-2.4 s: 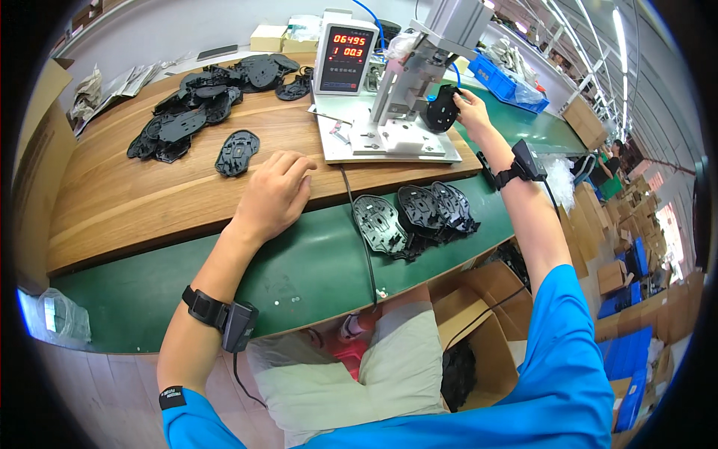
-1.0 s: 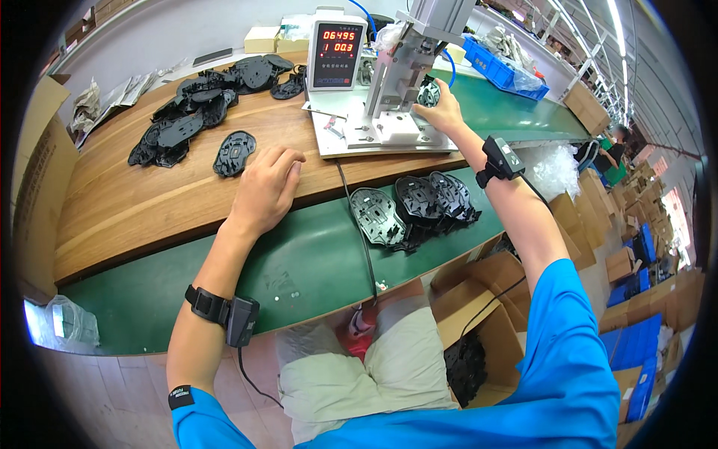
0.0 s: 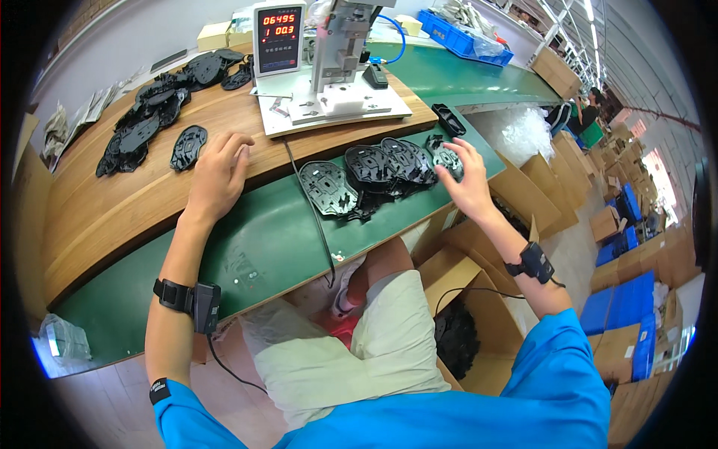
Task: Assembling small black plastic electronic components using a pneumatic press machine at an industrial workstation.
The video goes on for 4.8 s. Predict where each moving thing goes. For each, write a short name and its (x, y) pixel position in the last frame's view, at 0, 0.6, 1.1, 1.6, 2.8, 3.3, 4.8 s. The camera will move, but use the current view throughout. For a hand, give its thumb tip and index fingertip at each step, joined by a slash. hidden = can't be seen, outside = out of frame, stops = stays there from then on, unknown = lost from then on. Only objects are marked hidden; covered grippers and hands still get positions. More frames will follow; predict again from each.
black plastic mouse base plate: (371, 166) (378, 163) (400, 158) (340, 143) (385, 73) (387, 65) (387, 64)
left hand: (245, 150)/(247, 145) (246, 149)/(249, 144) (253, 151)/(257, 142) (309, 195)/(312, 151) (272, 161)/(278, 146) (276, 163)/(282, 148) (275, 167)/(280, 153)
right hand: (437, 170)/(447, 145) (404, 194)/(406, 185) (416, 142)/(418, 144) (379, 113)/(359, 124) (372, 63)/(395, 61) (370, 73)/(389, 57) (371, 75)/(399, 51)

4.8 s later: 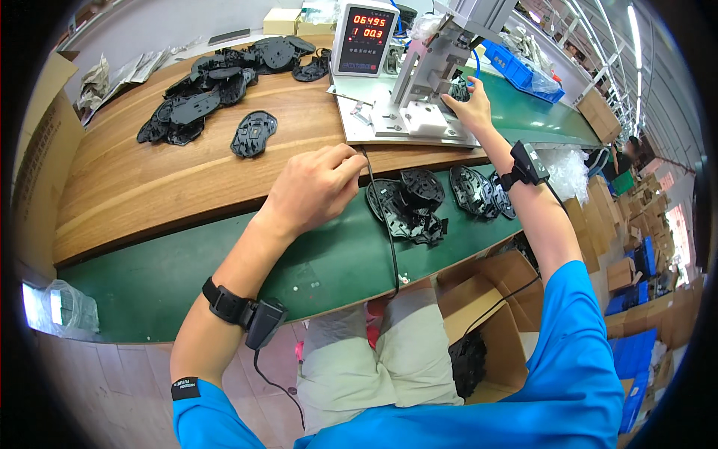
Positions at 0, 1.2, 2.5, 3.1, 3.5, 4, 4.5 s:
black plastic mouse base plate: (460, 89) (449, 87) (491, 184) (483, 199) (484, 219) (473, 218) (494, 170)
black plastic mouse base plate: (470, 190) (470, 190) (470, 190) (459, 205) (462, 221) (463, 220) (497, 166)
right hand: (441, 96)/(470, 77) (434, 100)/(468, 78) (475, 209)/(489, 179) (452, 250)/(459, 201) (466, 252)/(469, 222) (489, 235)/(484, 220) (494, 191)/(502, 176)

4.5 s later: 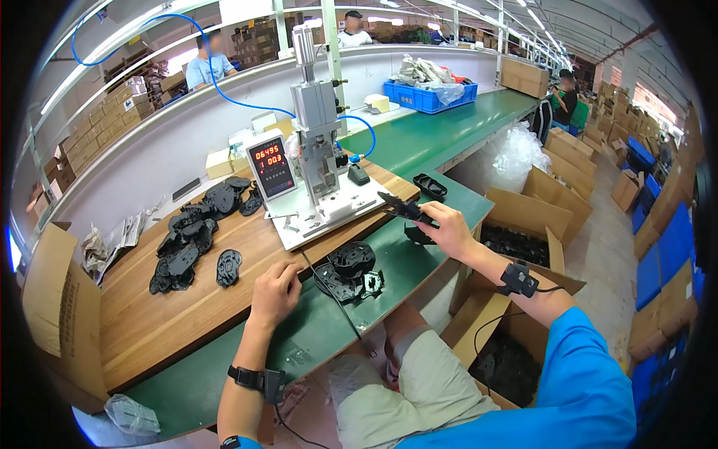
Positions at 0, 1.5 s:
black plastic mouse base plate: (408, 210) (511, 310)
black plastic mouse base plate: (402, 208) (509, 315)
right hand: (416, 225)/(417, 210) (518, 306)/(518, 303)

